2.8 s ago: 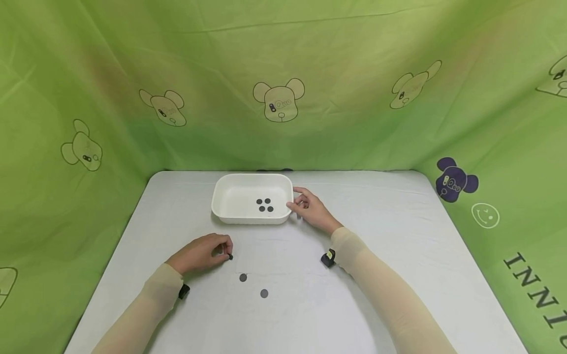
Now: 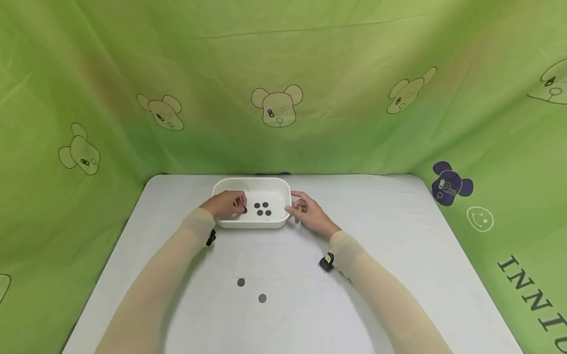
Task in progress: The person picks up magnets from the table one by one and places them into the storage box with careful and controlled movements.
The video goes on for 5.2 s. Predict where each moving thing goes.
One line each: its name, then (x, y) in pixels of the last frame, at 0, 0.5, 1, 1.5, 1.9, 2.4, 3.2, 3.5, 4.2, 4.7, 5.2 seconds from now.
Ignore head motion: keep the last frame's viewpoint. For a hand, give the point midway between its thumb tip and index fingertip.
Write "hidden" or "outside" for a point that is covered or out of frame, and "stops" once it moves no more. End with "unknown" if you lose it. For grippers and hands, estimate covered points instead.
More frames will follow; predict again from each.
left hand: (257, 209) (258, 208) (258, 209) (261, 205) (259, 203) (251, 202) (240, 215) (241, 224) (250, 243) (254, 261) (256, 278)

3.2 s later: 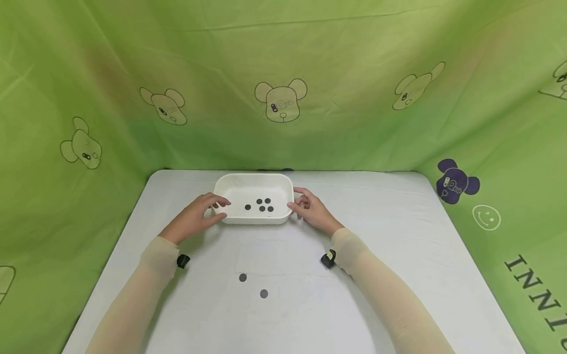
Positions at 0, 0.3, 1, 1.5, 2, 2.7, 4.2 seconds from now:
left hand: (242, 211) (243, 221) (253, 240) (256, 258) (258, 275) (257, 278) (257, 280)

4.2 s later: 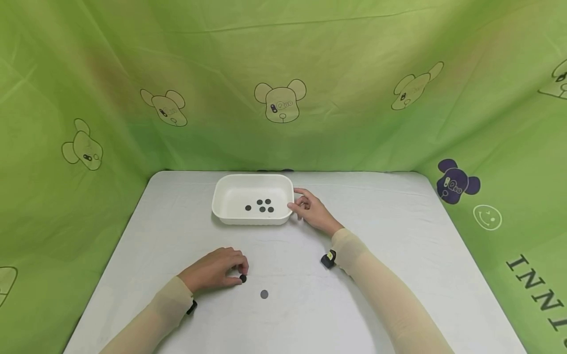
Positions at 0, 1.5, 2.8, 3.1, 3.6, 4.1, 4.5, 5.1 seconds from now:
round dark magnet: (243, 278) (242, 239) (240, 197) (240, 196) (245, 195) (250, 198) stops
left hand: (257, 279) (257, 240) (255, 198) (256, 197) (260, 197) (265, 199) stops

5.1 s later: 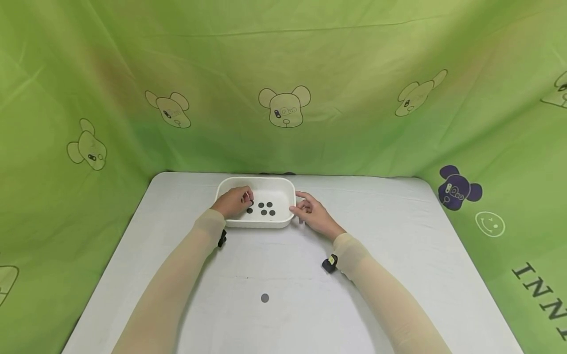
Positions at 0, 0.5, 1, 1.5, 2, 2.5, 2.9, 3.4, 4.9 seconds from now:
left hand: (266, 202) (265, 202) (265, 201) (267, 200) (267, 196) (262, 198) (259, 206) (260, 224) (278, 282)

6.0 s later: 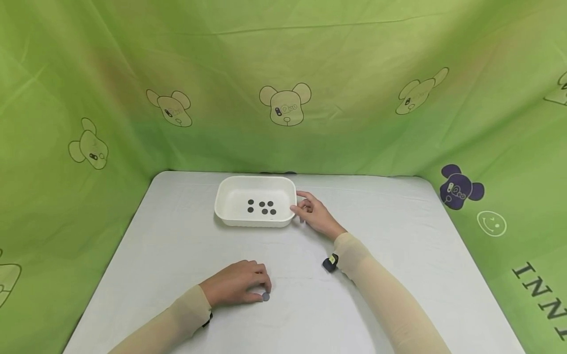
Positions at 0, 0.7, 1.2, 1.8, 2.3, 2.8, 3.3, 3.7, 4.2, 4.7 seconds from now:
round dark magnet: (266, 296) (266, 297) (265, 299) (265, 292) (252, 252) (244, 228) (239, 211) (237, 203) (241, 201) (243, 205)
left hand: (281, 297) (280, 297) (279, 298) (279, 290) (265, 252) (257, 228) (253, 211) (251, 203) (255, 202) (257, 204)

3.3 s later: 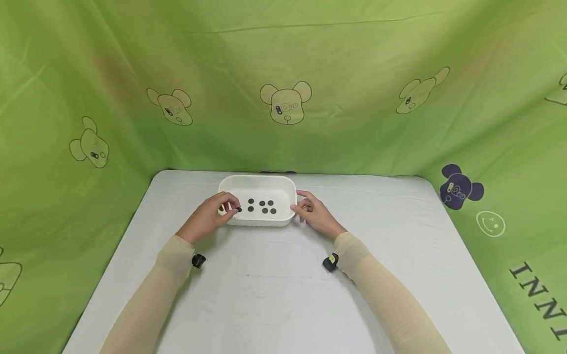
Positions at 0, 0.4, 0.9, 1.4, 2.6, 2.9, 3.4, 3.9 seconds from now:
left hand: (253, 210) (251, 202) (255, 200) (257, 203) (257, 207) (259, 208) (258, 208) (261, 200)

